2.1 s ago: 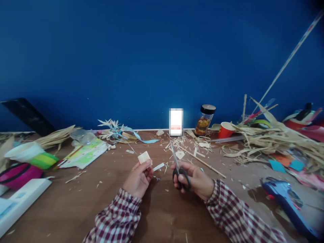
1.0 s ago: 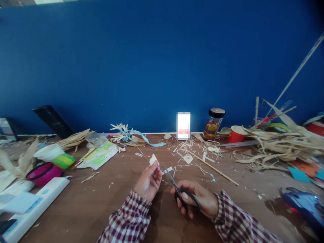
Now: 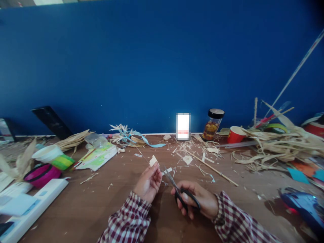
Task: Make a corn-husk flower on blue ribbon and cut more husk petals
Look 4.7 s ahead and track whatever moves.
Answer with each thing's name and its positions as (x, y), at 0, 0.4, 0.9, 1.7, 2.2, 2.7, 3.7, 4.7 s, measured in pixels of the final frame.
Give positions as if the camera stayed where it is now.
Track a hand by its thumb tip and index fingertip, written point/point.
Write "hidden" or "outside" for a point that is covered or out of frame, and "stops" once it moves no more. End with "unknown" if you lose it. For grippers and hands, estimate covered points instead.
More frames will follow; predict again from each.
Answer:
black-handled scissors: (179, 190) (179, 190) (180, 189) (180, 189) (180, 189) (182, 189) (176, 209) (180, 212)
small corn husk piece: (153, 161) (153, 161) (154, 162) (153, 162) (152, 161) (145, 159) (157, 162) (176, 176)
left hand: (157, 165)/(156, 164) (157, 166)/(156, 164) (159, 166)/(157, 164) (157, 165)/(156, 164) (157, 165)/(156, 164) (150, 162)/(150, 159) (162, 167)/(160, 166) (181, 182)/(179, 177)
right hand: (182, 196)/(174, 194) (182, 195)/(174, 194) (182, 191)/(174, 192) (180, 191)/(173, 191) (180, 190)/(174, 192) (183, 204)/(181, 187) (186, 224)/(180, 202) (183, 184)/(184, 176)

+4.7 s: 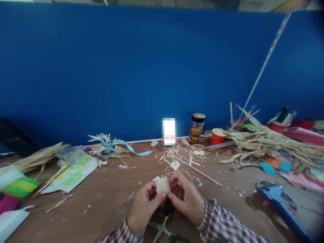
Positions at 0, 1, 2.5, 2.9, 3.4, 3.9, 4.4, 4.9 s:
small corn husk piece: (162, 185) (154, 179) (167, 178) (165, 182) (165, 182) (165, 182) (167, 182) (166, 186)
left hand: (167, 192)/(166, 185) (159, 184)/(157, 180) (162, 186)/(158, 171) (163, 188)/(164, 187) (163, 188)/(161, 189) (165, 189)/(162, 190) (164, 187)/(159, 179) (167, 190)/(162, 181)
right hand: (169, 193)/(170, 185) (190, 164)/(189, 165) (171, 183)/(169, 178) (169, 186)/(167, 184) (169, 186)/(170, 186) (168, 185)/(171, 185) (170, 184)/(177, 178) (169, 189)/(175, 179)

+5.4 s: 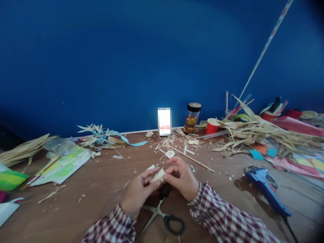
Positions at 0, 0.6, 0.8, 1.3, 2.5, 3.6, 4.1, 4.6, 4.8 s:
black-handled scissors: (160, 210) (160, 210) (160, 210) (162, 209) (158, 190) (159, 191) (160, 189) stops
small corn husk piece: (158, 176) (152, 171) (138, 162) (132, 160) (133, 162) stops
left hand: (162, 181)/(159, 171) (154, 175)/(153, 180) (142, 165)/(142, 168) (135, 165)/(134, 164) (136, 166)/(135, 164) (138, 166)/(137, 167) stops
right hand: (164, 176)/(168, 165) (168, 169)/(170, 162) (167, 219)/(164, 198) (174, 208)/(166, 203) (161, 195)/(152, 195) (162, 194)/(152, 197) (163, 190)/(152, 196) (163, 187)/(153, 197) (162, 187)/(155, 197)

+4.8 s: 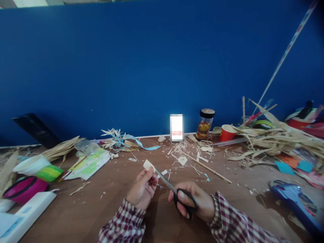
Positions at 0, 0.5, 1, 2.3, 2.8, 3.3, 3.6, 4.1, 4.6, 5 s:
black-handled scissors: (176, 193) (176, 197) (181, 216) (170, 216) (172, 214) stops
small corn husk piece: (148, 166) (139, 162) (149, 164) (159, 170) (168, 177) (172, 180) (171, 180) (166, 178) (166, 177) (175, 183)
left hand: (152, 169)/(151, 171) (143, 165)/(142, 164) (148, 169)/(149, 168) (162, 174)/(161, 174) (171, 181)/(169, 186) (174, 182)/(173, 184) (173, 182)/(173, 188) (170, 179)/(170, 183) (171, 180)/(172, 180) (176, 184)/(173, 188)
right hand: (177, 192)/(170, 201) (180, 212)/(176, 194) (195, 237)/(179, 214) (183, 240)/(176, 225) (174, 188)/(176, 186) (177, 184)/(178, 190) (177, 184)/(178, 191) (184, 175)/(185, 181) (209, 155)/(204, 152) (179, 194)/(176, 174)

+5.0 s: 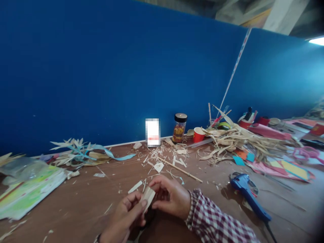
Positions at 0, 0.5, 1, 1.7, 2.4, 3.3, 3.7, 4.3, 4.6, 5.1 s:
black-handled scissors: outside outside outside outside outside outside outside outside (148, 241) (136, 220)
small corn husk piece: (148, 198) (148, 188) (148, 190) (148, 192) (151, 192) (149, 198) (149, 198) (121, 179) (116, 178) (117, 181)
left hand: (148, 200)/(146, 204) (143, 194)/(143, 183) (146, 196)/(148, 191) (146, 196)/(143, 198) (147, 196)/(143, 185) (153, 204)/(149, 193) (151, 205)/(148, 207) (126, 186)/(122, 183) (120, 185)/(119, 182) (119, 184)/(116, 186)
right hand: (152, 210)/(149, 187) (153, 193)/(153, 191) (152, 191)/(152, 191) (151, 193)/(154, 191) (155, 189)/(160, 181) (153, 192)/(157, 181) (154, 189)/(156, 178) outside/(150, 238) (163, 238)/(161, 232) (144, 235)/(137, 212)

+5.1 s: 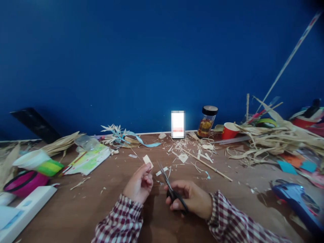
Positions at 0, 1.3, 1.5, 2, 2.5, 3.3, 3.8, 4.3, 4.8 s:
black-handled scissors: (172, 192) (173, 193) (173, 192) (174, 190) (174, 190) (177, 194) (171, 216) (169, 220) (171, 216)
small corn husk piece: (148, 161) (150, 162) (150, 162) (151, 162) (149, 162) (143, 159) (146, 160) (151, 162) (154, 165)
left hand: (150, 165)/(148, 165) (150, 166)/(151, 166) (150, 166)/(151, 166) (152, 167)/(152, 166) (153, 165)/(150, 167) (146, 161)/(144, 162) (147, 165)/(145, 163) (151, 167)/(151, 165) (154, 169)/(156, 165)
right hand: (174, 209)/(165, 190) (176, 198)/(167, 194) (176, 198)/(167, 194) (177, 196)/(168, 193) (176, 192)/(170, 194) (175, 208)/(171, 189) (179, 223)/(168, 202) (172, 220)/(170, 208) (177, 223)/(170, 214)

